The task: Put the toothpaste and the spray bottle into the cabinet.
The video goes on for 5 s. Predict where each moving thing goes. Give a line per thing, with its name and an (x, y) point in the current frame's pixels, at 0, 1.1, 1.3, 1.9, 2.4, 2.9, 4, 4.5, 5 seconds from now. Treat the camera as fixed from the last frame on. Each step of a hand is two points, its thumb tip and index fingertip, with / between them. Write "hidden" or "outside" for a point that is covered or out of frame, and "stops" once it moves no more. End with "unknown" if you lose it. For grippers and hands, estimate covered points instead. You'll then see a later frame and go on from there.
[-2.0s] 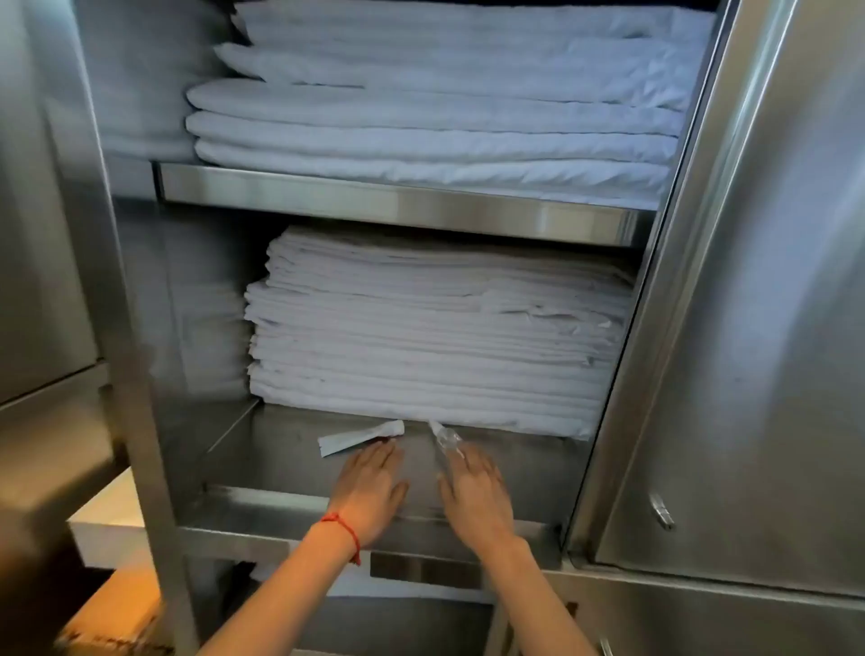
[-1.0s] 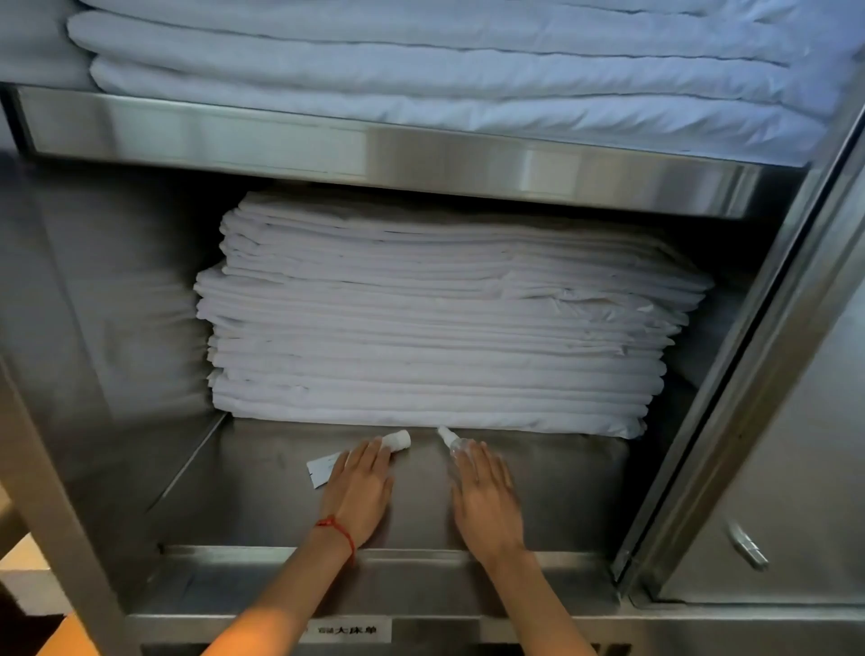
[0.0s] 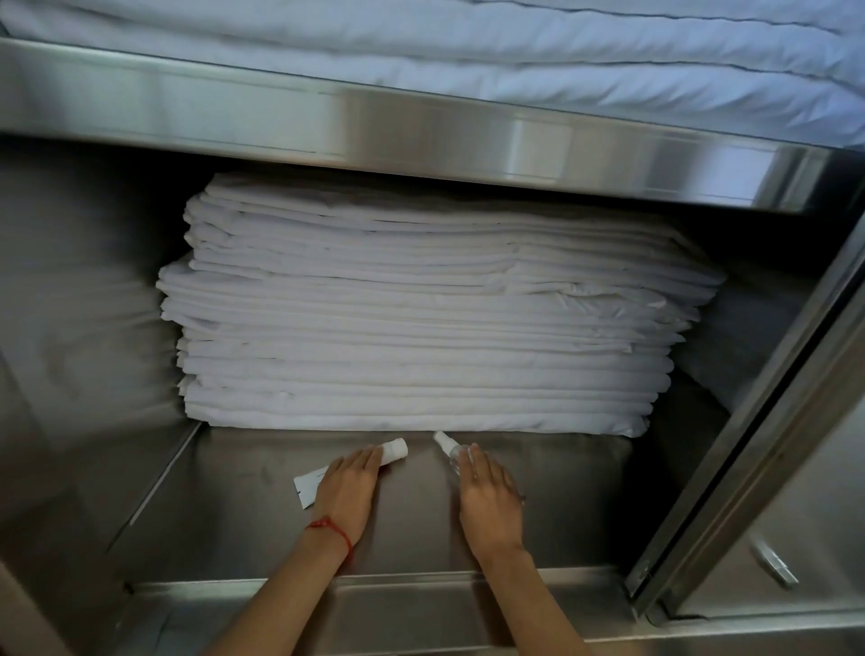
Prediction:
white toothpaste tube: (350, 469) (330, 546) (326, 557) (319, 565) (312, 566) (301, 583) outside outside hidden
small clear spray bottle: (472, 467) (467, 528) (466, 537) (468, 543) (470, 547) (475, 556) (360, 647) outside outside
left hand: (364, 464)/(381, 426) (348, 596)/(358, 543) (350, 608)/(354, 552) (342, 622)/(347, 561) (329, 603)/(338, 557) (309, 593)/(327, 566) outside outside unknown
right hand: (464, 481)/(464, 439) (468, 593)/(453, 533) (469, 604)/(453, 540) (457, 623)/(451, 550) (469, 612)/(453, 553) (485, 591)/(461, 545) outside outside outside

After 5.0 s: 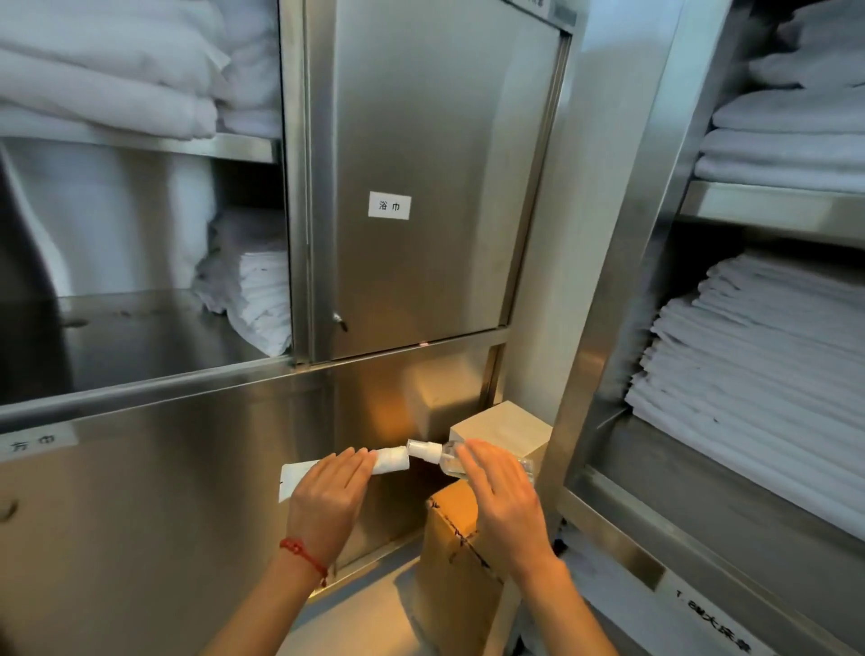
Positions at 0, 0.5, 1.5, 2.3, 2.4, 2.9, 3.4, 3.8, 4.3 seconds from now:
white toothpaste tube: (343, 469) (237, 454) (125, 461) (70, 391) (61, 384) (50, 364) (59, 353) (63, 343) (63, 340)
small clear spray bottle: (469, 461) (359, 431) (267, 404) (198, 350) (189, 348) (167, 337) (165, 326) (164, 323) (158, 325)
left hand: (369, 492)/(365, 458) (259, 462)/(261, 442) (165, 492)/(154, 445) (103, 420)/(93, 378) (95, 411)/(85, 371) (82, 394)/(72, 355) (79, 372)/(82, 342) (78, 340)/(87, 335) (76, 339)/(89, 338)
right hand: (473, 482)/(467, 448) (369, 430)/(355, 416) (274, 434)/(259, 396) (215, 377)/(190, 343) (211, 373)/(182, 339) (186, 364)/(161, 330) (188, 348)/(160, 320) (186, 345)/(162, 317) (172, 352)/(155, 323)

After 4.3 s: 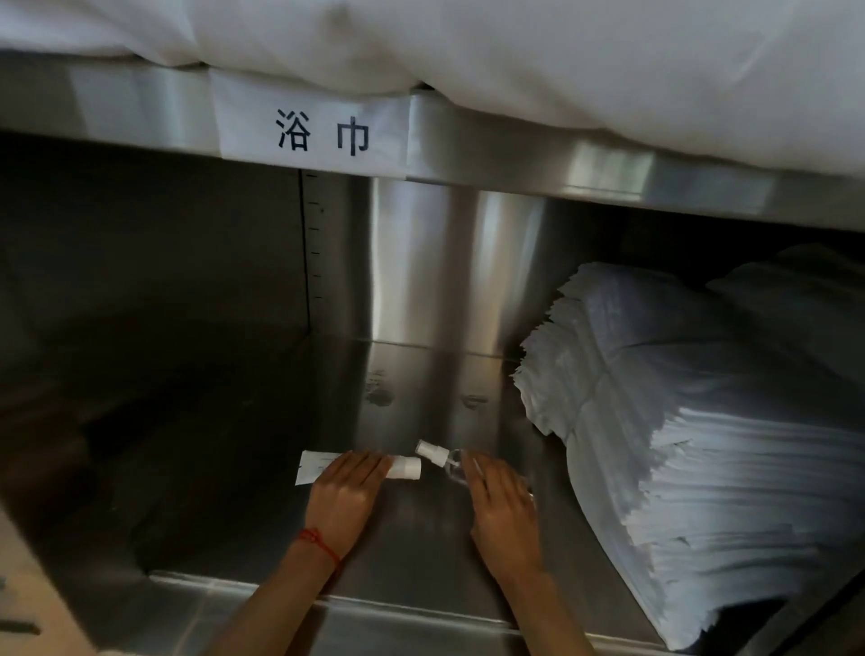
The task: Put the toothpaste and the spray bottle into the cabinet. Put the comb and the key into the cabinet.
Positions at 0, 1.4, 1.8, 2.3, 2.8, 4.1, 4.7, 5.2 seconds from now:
white toothpaste tube: (358, 468) (364, 476) (363, 477) (362, 477) (360, 477) (370, 509) stops
small clear spray bottle: (473, 471) (469, 485) (470, 485) (471, 482) (471, 483) (471, 493) stops
left hand: (373, 476)/(386, 465) (379, 531)/(391, 484) (388, 523)/(391, 483) (387, 518)/(391, 479) (388, 519)/(392, 480) (455, 609)/(469, 556) outside outside
right hand: (481, 527)/(472, 469) (474, 537)/(459, 480) (474, 531)/(459, 479) (475, 529)/(459, 477) (473, 527)/(457, 477) (526, 626)/(528, 574) outside outside

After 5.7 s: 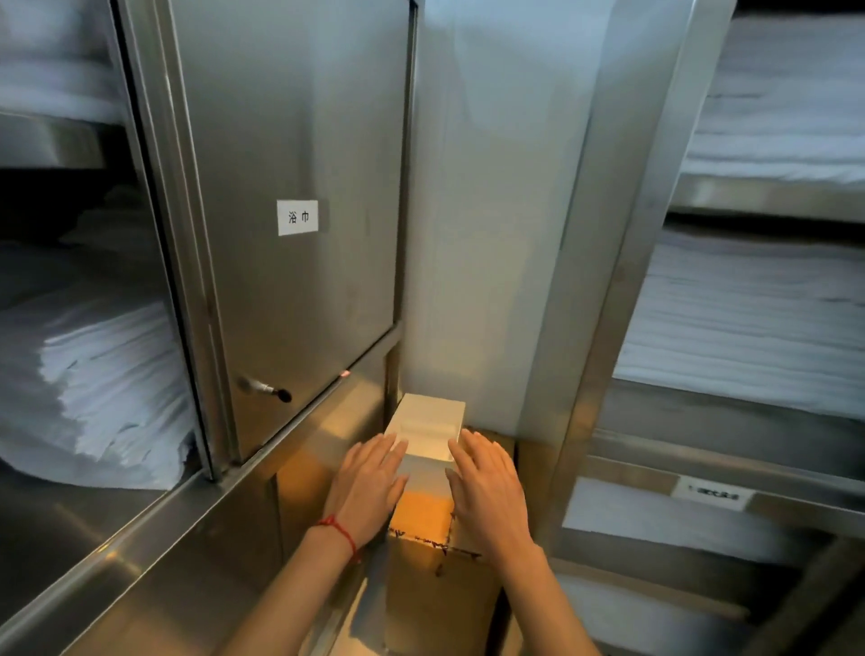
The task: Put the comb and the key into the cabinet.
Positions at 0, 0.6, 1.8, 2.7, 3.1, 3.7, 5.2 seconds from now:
left hand: (411, 463)/(409, 422) (500, 546)/(506, 498) outside/(832, 655) (750, 607)/(744, 557) (721, 611)/(718, 563) (722, 628)/(711, 583) outside
right hand: (450, 478)/(454, 446) (573, 546)/(584, 512) outside (823, 627)/(832, 590) (808, 582)/(796, 576) (787, 624)/(781, 599) outside

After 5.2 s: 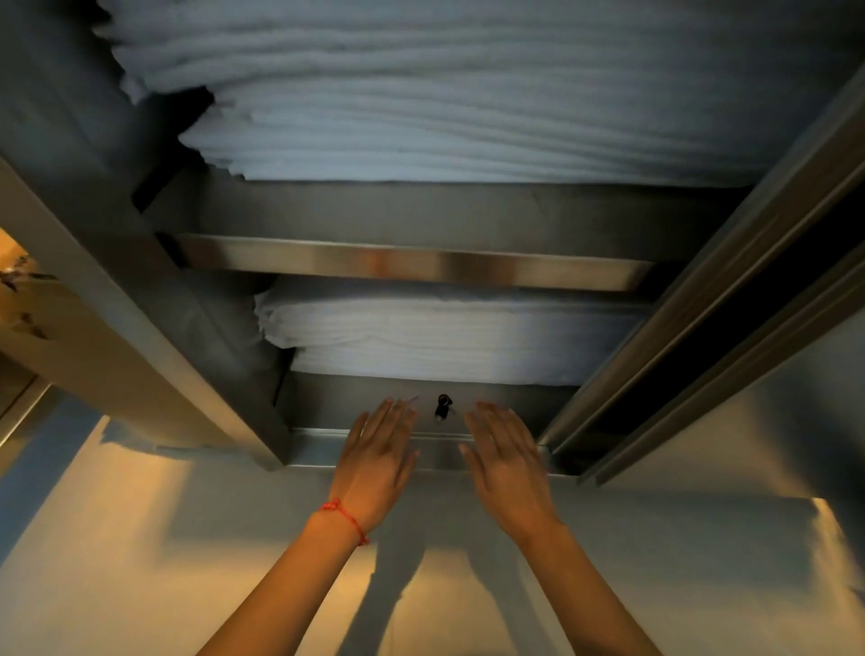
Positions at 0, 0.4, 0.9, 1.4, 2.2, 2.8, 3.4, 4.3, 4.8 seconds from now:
thin purple comb: (403, 406) (403, 406) (403, 406) (403, 406) (401, 417) (400, 425) (388, 428) stops
black-headed key: (443, 406) (443, 406) (443, 406) (443, 406) (447, 411) (447, 409) (434, 414) (423, 428) (430, 424)
left hand: (407, 460)/(405, 414) (406, 452)/(402, 425) (400, 445)/(392, 414) (404, 447)/(393, 418) (392, 435)/(400, 417) (395, 438)/(405, 427) (384, 462)/(393, 435) (379, 452)/(389, 433) (377, 436)/(390, 424)
right hand: (466, 445)/(473, 415) (453, 437)/(457, 419) (436, 427)/(442, 413) (429, 430)/(438, 417) (444, 433)/(445, 421) (443, 425)/(447, 412) (445, 444)/(435, 420) (434, 432)/(426, 424) (446, 423)/(433, 416)

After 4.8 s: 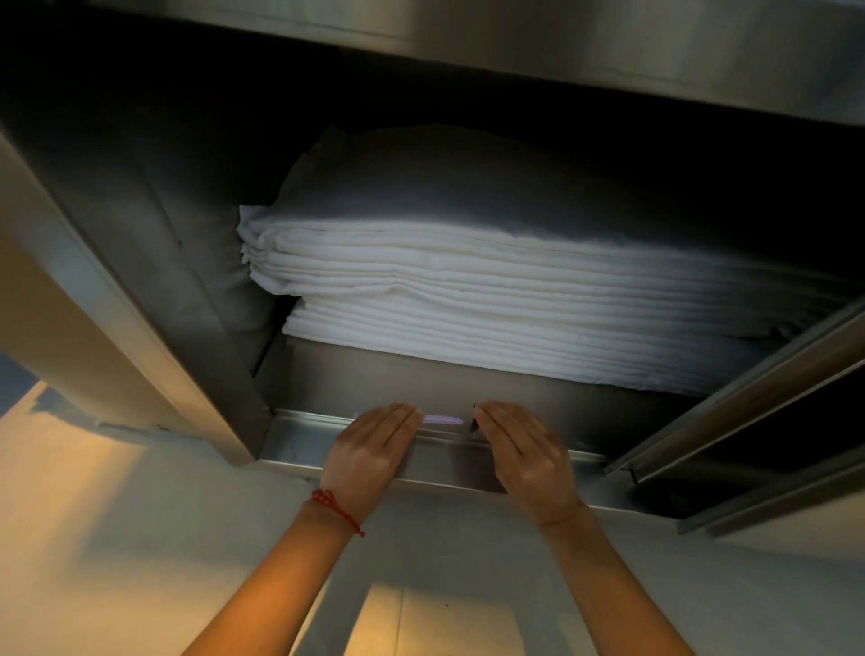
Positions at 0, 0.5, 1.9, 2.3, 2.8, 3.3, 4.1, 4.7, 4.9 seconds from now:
thin purple comb: (408, 418) (393, 403) hidden hidden hidden hidden hidden hidden hidden
black-headed key: (477, 418) (485, 396) hidden hidden hidden hidden hidden hidden hidden
left hand: (397, 427)/(415, 413) (377, 394)/(404, 398) unknown
right hand: (506, 416)/(482, 407) (527, 401)/(496, 390) unknown

